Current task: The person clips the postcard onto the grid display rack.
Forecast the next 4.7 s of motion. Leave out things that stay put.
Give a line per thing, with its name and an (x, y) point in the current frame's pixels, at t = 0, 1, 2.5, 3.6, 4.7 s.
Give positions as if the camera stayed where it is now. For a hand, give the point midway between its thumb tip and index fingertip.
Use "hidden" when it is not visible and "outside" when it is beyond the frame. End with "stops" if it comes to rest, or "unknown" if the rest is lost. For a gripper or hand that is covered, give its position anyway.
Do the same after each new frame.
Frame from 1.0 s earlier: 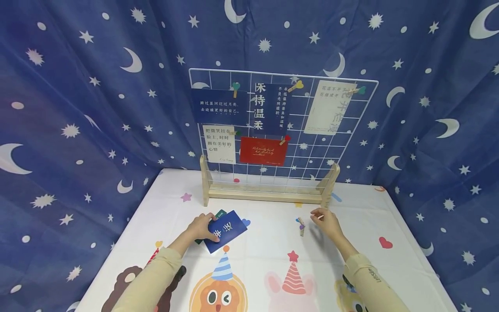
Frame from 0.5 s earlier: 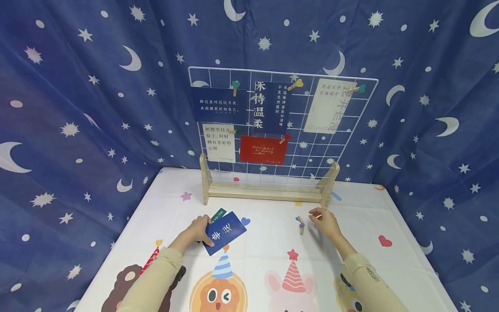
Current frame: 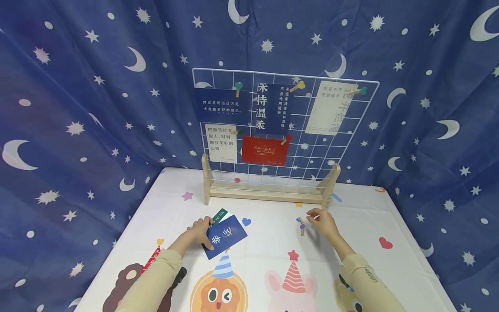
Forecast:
dark blue postcard with two gold characters: (225, 237) (224, 234) (233, 235) (243, 231) (251, 224)
left hand: (212, 236) (216, 233) (218, 232) (231, 224) (241, 218)

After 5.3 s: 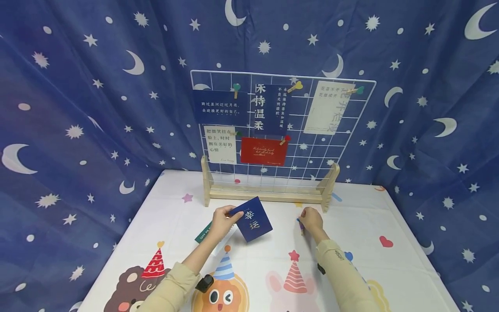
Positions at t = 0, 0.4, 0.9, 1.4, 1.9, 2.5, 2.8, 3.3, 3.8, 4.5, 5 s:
dark blue postcard with two gold characters: (251, 219) (250, 215) (249, 215) (251, 213) (251, 216) (247, 213) (246, 210) (247, 208) (248, 211) (250, 208) (252, 202)
wooden clip with blue heart: (299, 220) (298, 220) (300, 215) (295, 211) (286, 218) (273, 218) (272, 218) (272, 218) (272, 214) (276, 211) (279, 213)
left hand: (241, 212) (240, 209) (240, 207) (242, 205) (241, 207) (237, 206) (236, 203) (237, 200) (241, 196) (242, 196) (245, 193)
right hand: (301, 219) (301, 219) (304, 214) (294, 209) (288, 215) (279, 216) (275, 215) (273, 217) (271, 216) (274, 213) (278, 213)

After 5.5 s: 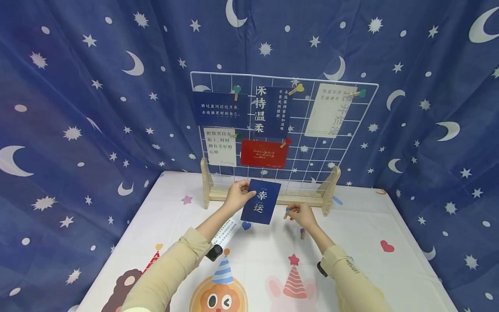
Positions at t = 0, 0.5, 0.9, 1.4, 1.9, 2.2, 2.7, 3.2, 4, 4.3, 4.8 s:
dark blue postcard with two gold characters: (260, 202) (269, 191) (276, 186) (287, 178) (291, 174) (297, 171) (309, 168) (313, 164) (316, 158) stops
wooden clip with blue heart: (287, 212) (297, 213) (305, 211) (319, 204) (330, 187) (336, 174) (340, 159) (340, 148) (337, 143) stops
left hand: (254, 191) (261, 181) (269, 175) (278, 169) (281, 163) (287, 163) (298, 158) (304, 153) (307, 148) stops
right hand: (286, 212) (297, 213) (305, 211) (317, 202) (331, 186) (337, 174) (344, 156) (346, 145) (342, 139) stops

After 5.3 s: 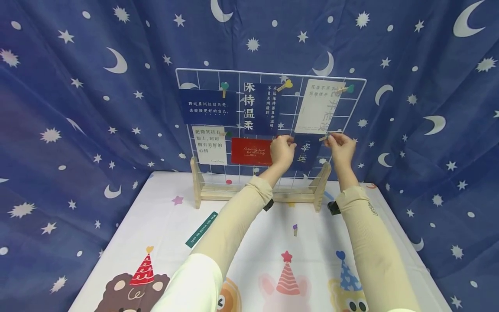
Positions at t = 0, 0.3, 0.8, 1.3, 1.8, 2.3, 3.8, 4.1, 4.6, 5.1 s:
left hand: (294, 141) (294, 141) (290, 144) (291, 148) (291, 155) (290, 161) (239, 182) (233, 190) (227, 208) (223, 219)
right hand: (329, 135) (329, 135) (333, 136) (335, 140) (333, 147) (329, 152) (308, 191) (306, 197) (301, 207) (298, 215)

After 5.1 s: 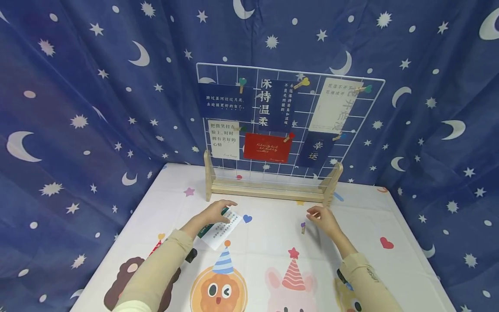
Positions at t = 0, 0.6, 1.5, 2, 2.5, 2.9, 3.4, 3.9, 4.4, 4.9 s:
white and green postcard: (219, 230) (218, 229) (222, 231) (221, 231) (220, 230) (214, 234) (217, 237) (224, 233) (234, 226) (240, 218)
left hand: (233, 213) (228, 217) (222, 216) (220, 219) (215, 218) (206, 219) (202, 225) (207, 224) (214, 222) (225, 217)
right hand: (307, 214) (306, 218) (305, 217) (306, 216) (307, 218) (307, 219) (306, 222) stops

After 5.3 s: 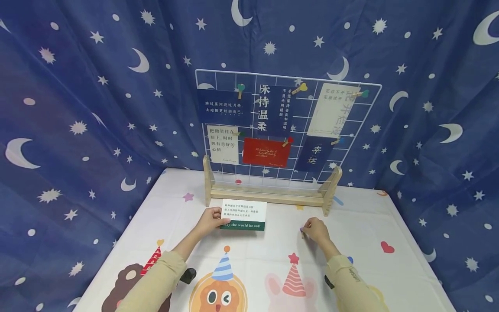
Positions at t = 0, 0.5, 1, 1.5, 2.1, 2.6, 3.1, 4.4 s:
white and green postcard: (243, 215) (244, 212) (248, 212) (251, 218) (252, 216) (252, 206) (253, 201) (258, 186)
wooden clip with purple heart: (302, 232) (303, 229) (303, 224) (303, 222) (301, 215) (297, 210) (293, 200) (287, 186)
left hand: (228, 219) (227, 217) (233, 216) (235, 217) (235, 214) (238, 205) (238, 199) (244, 188)
right hand: (304, 229) (304, 230) (304, 223) (303, 220) (301, 213) (296, 210) (294, 199) (289, 184)

